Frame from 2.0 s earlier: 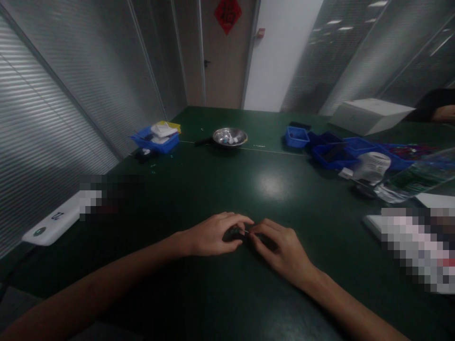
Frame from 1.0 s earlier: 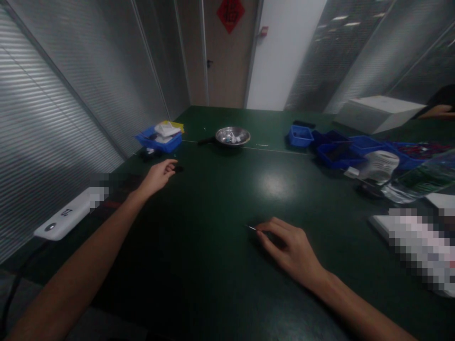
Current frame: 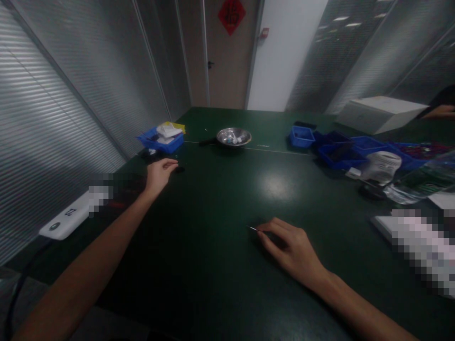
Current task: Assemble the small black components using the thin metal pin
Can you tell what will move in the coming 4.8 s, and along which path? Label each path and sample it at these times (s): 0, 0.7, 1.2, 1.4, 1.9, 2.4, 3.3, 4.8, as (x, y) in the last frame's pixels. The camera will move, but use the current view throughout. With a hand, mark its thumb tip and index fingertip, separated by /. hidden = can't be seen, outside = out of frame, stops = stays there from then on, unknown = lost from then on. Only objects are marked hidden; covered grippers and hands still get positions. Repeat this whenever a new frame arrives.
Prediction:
small black component: (180, 170) (180, 170) (180, 170) (180, 170) (196, 182) (217, 197) (240, 230) (181, 172)
left hand: (178, 165)/(178, 163) (179, 169)/(179, 167) (179, 168)/(180, 167) (179, 170)/(181, 170) (179, 176)/(182, 174) (219, 202)/(221, 200) (244, 239)/(249, 235) (181, 174)/(184, 169)

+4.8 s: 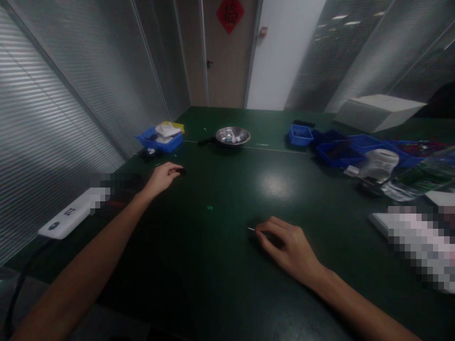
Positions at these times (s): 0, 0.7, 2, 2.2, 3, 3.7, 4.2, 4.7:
small black component: (181, 171) (171, 168) stops
left hand: (180, 173)/(183, 168) (210, 210)/(209, 209) (169, 164)/(171, 164) (169, 165)/(171, 165) (172, 170)/(175, 167) (167, 173)/(176, 167) (169, 170)/(174, 168) (169, 168)/(170, 163)

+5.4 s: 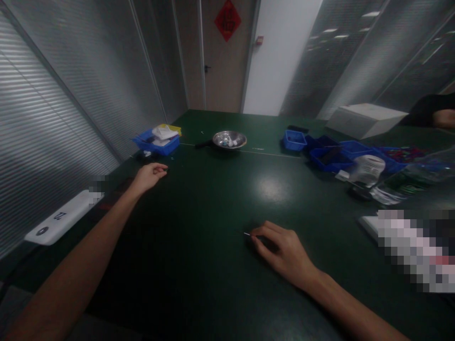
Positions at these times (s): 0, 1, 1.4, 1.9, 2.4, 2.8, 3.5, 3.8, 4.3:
thin metal pin tool: (248, 234) hidden hidden hidden (259, 268) (245, 239) (246, 232) (264, 220) (265, 213)
small black component: (166, 172) (169, 172) (173, 173) (208, 195) (227, 221) (231, 232) (233, 232) (240, 240) (238, 227)
left hand: (168, 174)/(168, 169) (171, 172)/(174, 168) (177, 174)/(180, 170) (208, 199)/(217, 193) (230, 228)/(236, 219) (234, 240)/(238, 235) (236, 242)/(239, 236) (242, 250)/(247, 244) (234, 235)/(242, 225)

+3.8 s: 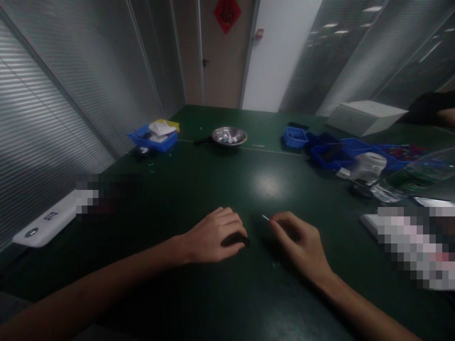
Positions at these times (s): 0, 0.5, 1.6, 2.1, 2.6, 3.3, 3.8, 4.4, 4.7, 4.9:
small black component: (242, 240) (239, 226) (176, 170) stops
left hand: (245, 251)/(249, 244) (235, 234)/(244, 225) (169, 168)/(169, 168) (169, 159)/(171, 158) (170, 162)/(171, 159) (176, 169)/(177, 165) stops

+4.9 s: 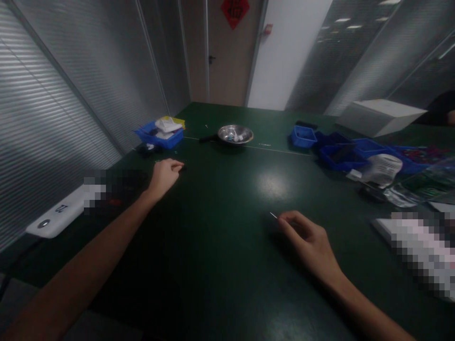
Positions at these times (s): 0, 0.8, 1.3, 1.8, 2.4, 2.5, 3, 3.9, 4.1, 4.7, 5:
thin metal pin tool: (274, 216) (265, 228) (261, 239) stops
small black component: (182, 168) (249, 234) (249, 234) (244, 232) (198, 175) (184, 168) (175, 165) stops
left hand: (180, 168)/(184, 166) (242, 235)/(249, 237) (247, 241)/(253, 235) (248, 240)/(252, 236) (197, 177)/(203, 174) (185, 170)/(189, 168) (172, 166)/(177, 165) (170, 158)/(173, 157) (169, 160)/(173, 158) (173, 164)/(174, 162) (172, 165)/(174, 162)
right hand: (282, 220)/(278, 224) (273, 233)/(270, 236) (271, 244)/(268, 248) (263, 241)/(261, 244) (268, 242)/(266, 244) stops

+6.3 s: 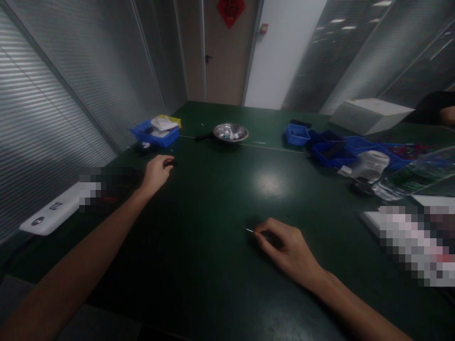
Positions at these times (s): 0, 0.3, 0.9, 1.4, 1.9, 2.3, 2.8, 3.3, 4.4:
small black component: (170, 164) (169, 164) (171, 164) (171, 165) (170, 163) (225, 203) (239, 230) (240, 233) (171, 164)
left hand: (172, 166)/(175, 160) (173, 166)/(176, 161) (175, 167)/(178, 163) (175, 164)/(177, 163) (174, 164)/(171, 155) (224, 205)/(229, 189) (239, 238)/(252, 213) (244, 244)/(258, 218) (170, 168)/(165, 164)

